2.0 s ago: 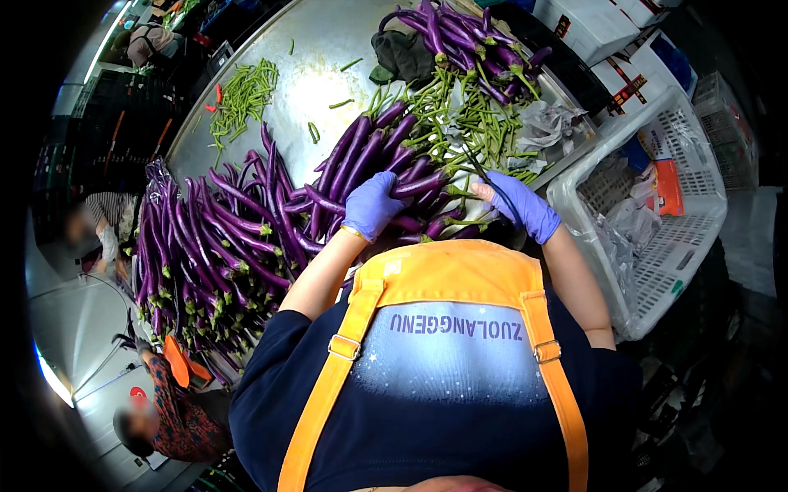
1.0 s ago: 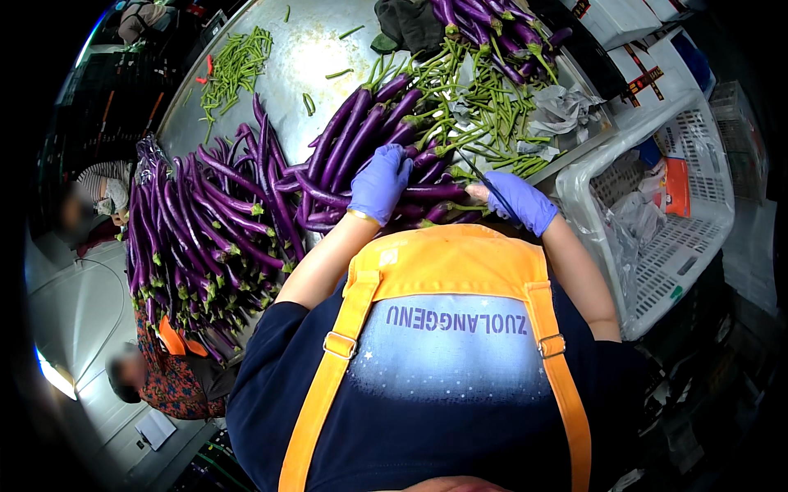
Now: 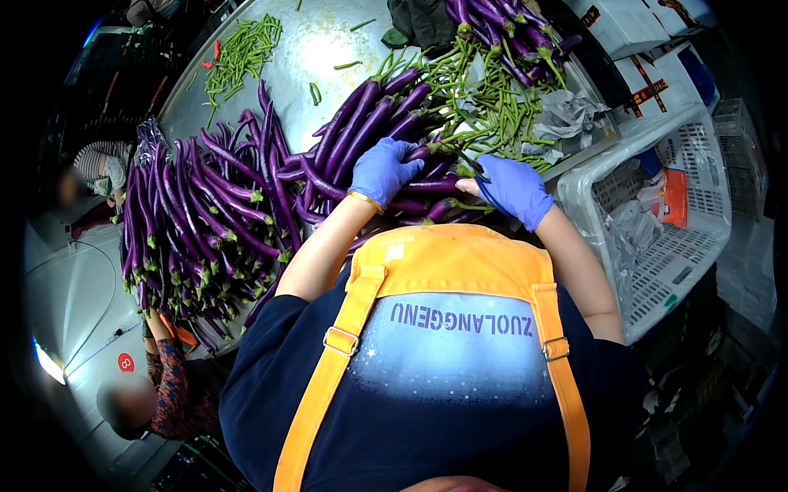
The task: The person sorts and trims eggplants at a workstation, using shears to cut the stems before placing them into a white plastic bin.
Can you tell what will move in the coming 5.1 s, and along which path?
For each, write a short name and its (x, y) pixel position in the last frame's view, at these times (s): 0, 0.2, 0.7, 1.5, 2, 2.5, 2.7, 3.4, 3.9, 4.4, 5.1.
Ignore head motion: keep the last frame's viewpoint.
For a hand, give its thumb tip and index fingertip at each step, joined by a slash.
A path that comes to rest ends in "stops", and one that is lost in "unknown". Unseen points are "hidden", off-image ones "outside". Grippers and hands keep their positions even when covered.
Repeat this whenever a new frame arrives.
dark-handled shears: (478, 176) (469, 174) (502, 169) (493, 157) (488, 155) (519, 221) (505, 231) (486, 219) (470, 206) (503, 209) (517, 189)
slender purple eggplant: (411, 155) (412, 155) (434, 154) (432, 156) hidden hidden hidden hidden hidden hidden hidden
left hand: (419, 163)/(409, 149) (421, 163)/(410, 149) (447, 170)/(425, 149) (447, 172)/(434, 149) (446, 164)/(432, 138) (441, 178)/(436, 155) (443, 212)/(437, 188) (442, 213)/(429, 191) (452, 195)/(435, 189) stops
right hand: (460, 185)/(483, 173) (450, 183)/(472, 170) (484, 171)/(513, 190) (475, 160)/(496, 178) (473, 163)/(502, 169) (511, 228)/(514, 243) (504, 244)/(502, 241) (476, 231)/(484, 235) (452, 206)/(469, 215) (489, 200)/(490, 230) (503, 171)/(501, 202)

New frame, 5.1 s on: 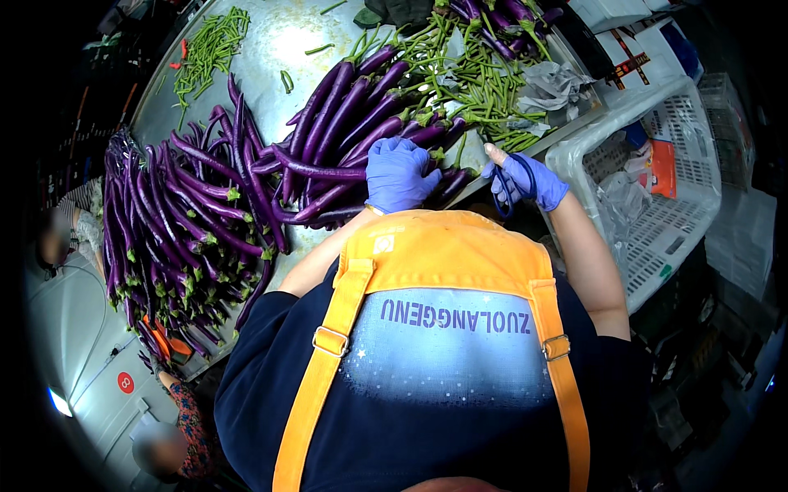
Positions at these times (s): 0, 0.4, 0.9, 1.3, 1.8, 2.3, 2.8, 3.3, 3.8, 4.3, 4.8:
dark-handled shears: (504, 164) (498, 150) (518, 177) (504, 188) (494, 171) (465, 119) (460, 105) (452, 105) (460, 113) (463, 122) (446, 88)
left hand: (436, 175)/(423, 167) (438, 176)/(424, 170) (448, 172)/(452, 165) (441, 176)/(441, 164) (449, 174)/(443, 150) (398, 128)/(390, 108) (386, 119)/(390, 106) (373, 107)/(376, 105) (390, 114)/(388, 112) (395, 121)/(396, 113) (385, 99)/(380, 83)
right hand: (488, 146)/(488, 178) (477, 138)/(485, 164) (508, 174)/(514, 197) (487, 194)/(506, 202) (479, 176)/(501, 187) (439, 115)/(458, 142) (433, 101)/(453, 131) (428, 106)/(455, 128) (441, 119)/(464, 139) (439, 122)/(463, 143) (424, 85)/(442, 114)

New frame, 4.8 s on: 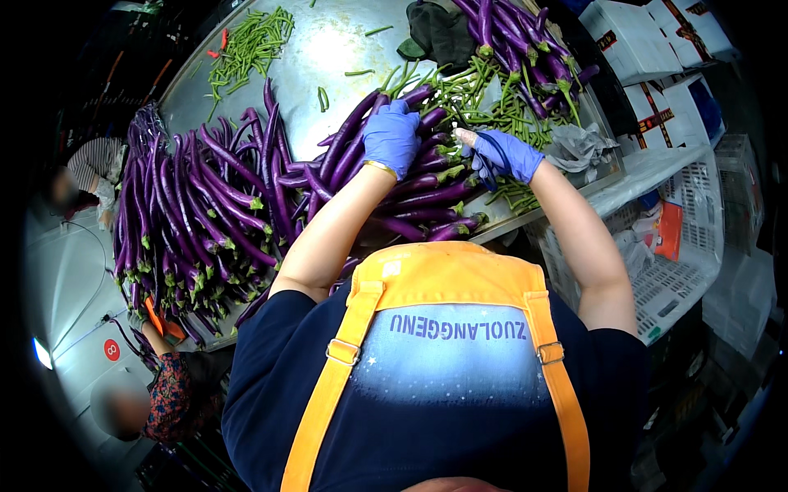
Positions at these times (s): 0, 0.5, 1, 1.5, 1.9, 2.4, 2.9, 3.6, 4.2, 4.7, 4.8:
dark-handled shears: (477, 139) (478, 149) (480, 164) (492, 149) (478, 161) (480, 180) (470, 175) (474, 168) (474, 167) (478, 169) (481, 162)
glossy purple eggplant: (416, 127) (421, 137) (422, 150) hidden hidden hidden hidden hidden hidden hidden hidden
thick purple eggplant: hidden hidden hidden hidden hidden (389, 132) (389, 132) (390, 141) (399, 161) (392, 150) (392, 150)
long dark purple eggplant: (356, 143) (356, 143) (356, 143) (356, 143) (356, 143) (356, 143) (356, 143) (356, 143) (356, 143) (346, 131) (354, 127)
left hand: (417, 140)/(415, 122) (431, 148)/(423, 131) (442, 150)/(429, 149) (419, 175)/(415, 166) (412, 167)/(409, 151) (426, 159)/(416, 143) (430, 162)/(420, 145) (411, 143)/(392, 115) (418, 175)/(425, 154) (368, 130)/(347, 104) (373, 136)/(353, 105)
right hand: (456, 134)/(468, 162) (459, 144)/(465, 166) (460, 164)/(472, 175) (475, 161)/(482, 161) (466, 177)/(473, 174) (463, 176)/(471, 204) (452, 162)/(460, 200) (461, 163)/(463, 192) (461, 166)/(462, 185) (462, 174)/(480, 185) (463, 171)/(481, 178)

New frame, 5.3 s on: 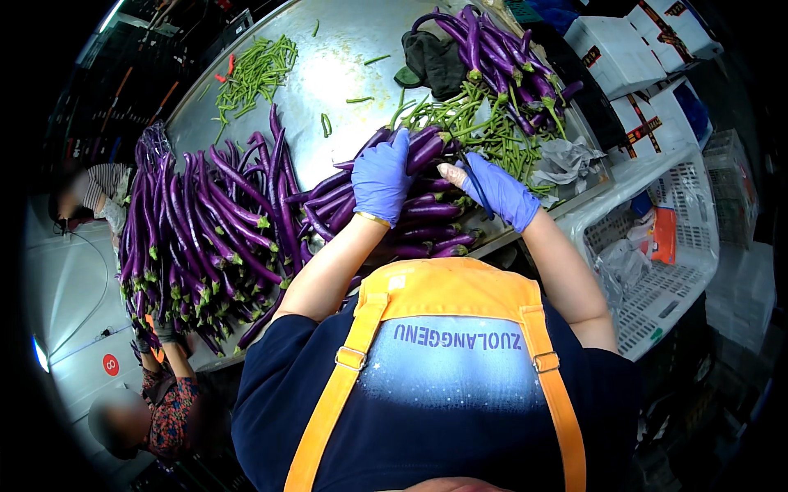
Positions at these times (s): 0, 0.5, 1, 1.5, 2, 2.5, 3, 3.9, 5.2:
dark-handled shears: (469, 171) (480, 168) (485, 175) (481, 168) (462, 168) (452, 162) (453, 161) (482, 161) (482, 148)
long dark purple eggplant: (396, 170) (403, 174) (394, 189) (394, 187) (394, 187) (394, 187) hidden hidden hidden
curved long-stemmed eggplant: hidden hidden hidden hidden (346, 155) (346, 155) (346, 155) (346, 155) (369, 131)
tapered purple eggplant: hidden hidden hidden hidden hidden (382, 150) (384, 149) (377, 154) (379, 190)
left hand: (415, 166)/(403, 130) (412, 170)/(410, 134) (406, 186)/(408, 149) (413, 164)/(403, 152) (409, 151)/(397, 140) (420, 157)/(402, 147) (423, 154)/(404, 141) (414, 165)/(405, 154) (386, 127)/(380, 127)
right hand: (442, 173)/(459, 162) (455, 158)/(459, 177) (466, 178)/(479, 183) (465, 176)/(482, 177) (441, 177)/(461, 174) (430, 172)/(451, 163) (428, 170)/(453, 163) (468, 155)/(469, 179) (465, 150)/(475, 164)

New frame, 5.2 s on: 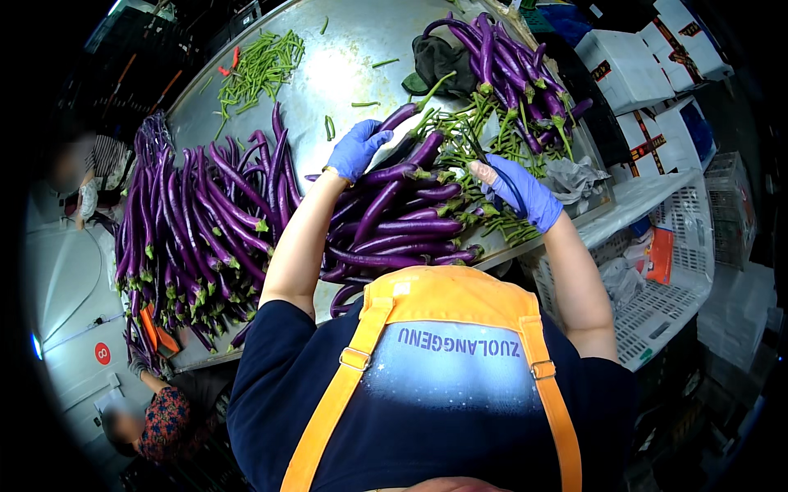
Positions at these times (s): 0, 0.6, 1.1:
curved long-stemmed eggplant: (373, 138) (377, 158) (384, 175)
left hand: (391, 135)/(385, 134) (404, 163)/(394, 154) (405, 158)/(391, 158)

